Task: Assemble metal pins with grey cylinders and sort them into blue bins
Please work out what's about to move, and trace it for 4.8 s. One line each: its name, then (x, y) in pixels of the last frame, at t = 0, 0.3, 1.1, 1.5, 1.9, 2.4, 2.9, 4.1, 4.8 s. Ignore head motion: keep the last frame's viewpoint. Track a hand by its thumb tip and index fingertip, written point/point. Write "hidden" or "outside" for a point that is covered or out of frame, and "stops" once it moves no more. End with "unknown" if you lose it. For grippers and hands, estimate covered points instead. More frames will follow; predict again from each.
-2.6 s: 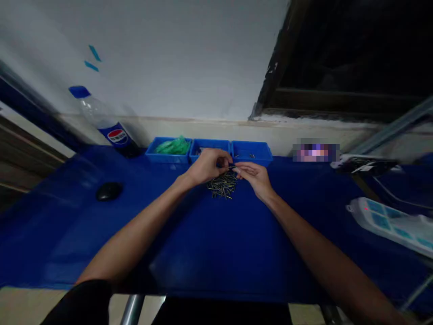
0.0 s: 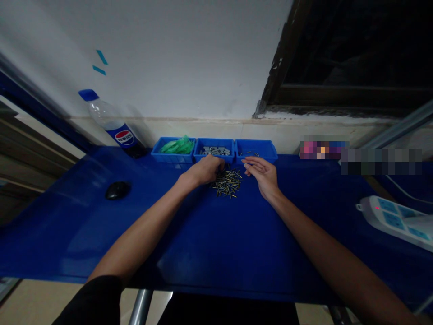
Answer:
small metal pin: hidden hidden (227, 159) (229, 163) (235, 168) hidden hidden hidden hidden
left hand: (210, 173)/(221, 173) (213, 172)/(221, 170) (221, 165)/(228, 159) (228, 160)/(234, 156) (232, 164)/(236, 162) (208, 177)/(220, 172) (209, 173)/(221, 167) (233, 162)/(231, 158) (200, 169)/(210, 168)
right hand: (244, 165)/(246, 160) (245, 165)/(246, 160) (244, 165)/(244, 162) (240, 169)/(240, 163) (238, 173)/(239, 170) (246, 164)/(246, 155) (246, 164)/(244, 161) (233, 176)/(238, 172) (243, 168)/(247, 150)

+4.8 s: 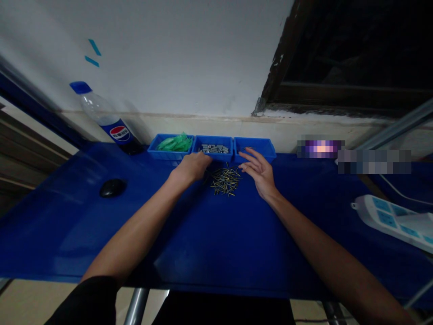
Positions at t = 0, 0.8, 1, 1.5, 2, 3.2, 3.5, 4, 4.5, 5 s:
left hand: (197, 167)/(208, 166) (222, 166)/(230, 166) (229, 165)/(230, 165) (228, 168)/(228, 168) (207, 170)/(215, 170) (227, 169)/(234, 164) (227, 170)/(234, 164) (200, 180)/(211, 174) (214, 164)/(225, 160) (222, 167)/(229, 154)
right hand: (242, 166)/(245, 148) (241, 166)/(241, 157) (236, 169)/(236, 161) (238, 169)/(239, 165) (246, 164)/(247, 152) (237, 171)/(236, 167) (237, 171)/(237, 168) (246, 163)/(245, 152) (246, 164)/(244, 157) (240, 167)/(238, 158)

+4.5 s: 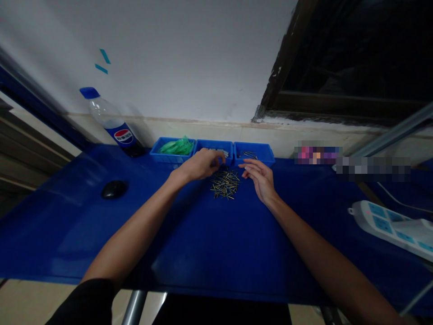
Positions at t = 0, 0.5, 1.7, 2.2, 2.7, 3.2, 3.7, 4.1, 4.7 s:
left hand: (215, 168)/(225, 164) (222, 170)/(229, 159) (212, 175)/(221, 172) (211, 172)/(219, 172) (211, 174)/(220, 173) (211, 172)/(218, 174) (213, 170)/(218, 172) (213, 170)/(217, 171) (211, 175)/(217, 175)

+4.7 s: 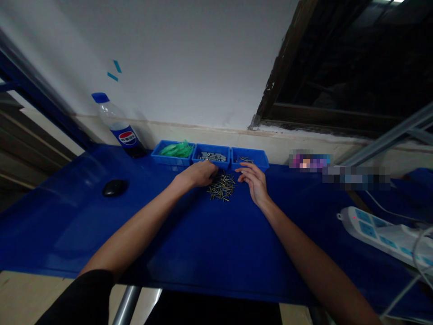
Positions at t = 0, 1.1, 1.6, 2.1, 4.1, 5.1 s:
left hand: (208, 178)/(214, 178) (228, 176)/(226, 175) (211, 177)/(218, 176) (214, 177)/(225, 176) (216, 179)/(223, 179) (223, 170)/(226, 165)
right hand: (243, 172)/(241, 165) (232, 177)/(233, 174) (239, 171)/(241, 163) (241, 171)/(240, 166) (240, 172)/(242, 162) (236, 174)/(236, 167)

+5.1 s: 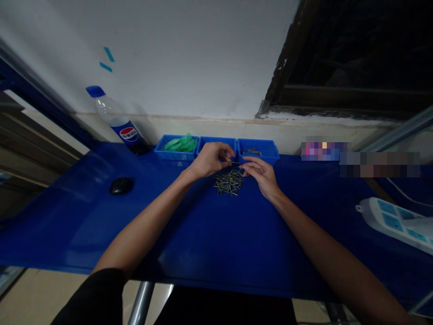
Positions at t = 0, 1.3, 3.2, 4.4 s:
left hand: (230, 163)/(233, 158) (221, 170)/(226, 172) (225, 172)/(232, 174) (235, 165)/(238, 164)
right hand: (245, 167)/(243, 159) (253, 164)/(250, 153) (249, 163)/(251, 153) (242, 170)/(241, 167)

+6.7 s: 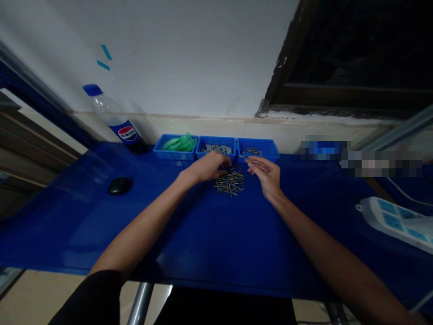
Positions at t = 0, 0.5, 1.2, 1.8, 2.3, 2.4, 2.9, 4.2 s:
left hand: (226, 173)/(232, 168) (221, 172)/(229, 173) (233, 167)/(237, 165) (222, 173)/(230, 172) (226, 168)/(233, 165) (228, 166)/(235, 162) (235, 166)/(242, 160) (225, 173)/(230, 176)
right hand: (248, 165)/(248, 159) (250, 163)/(249, 157) (241, 171)/(239, 165) (259, 162)/(257, 151) (254, 163)/(251, 156) (252, 164)/(249, 157) (244, 169)/(240, 166) (255, 164)/(251, 157)

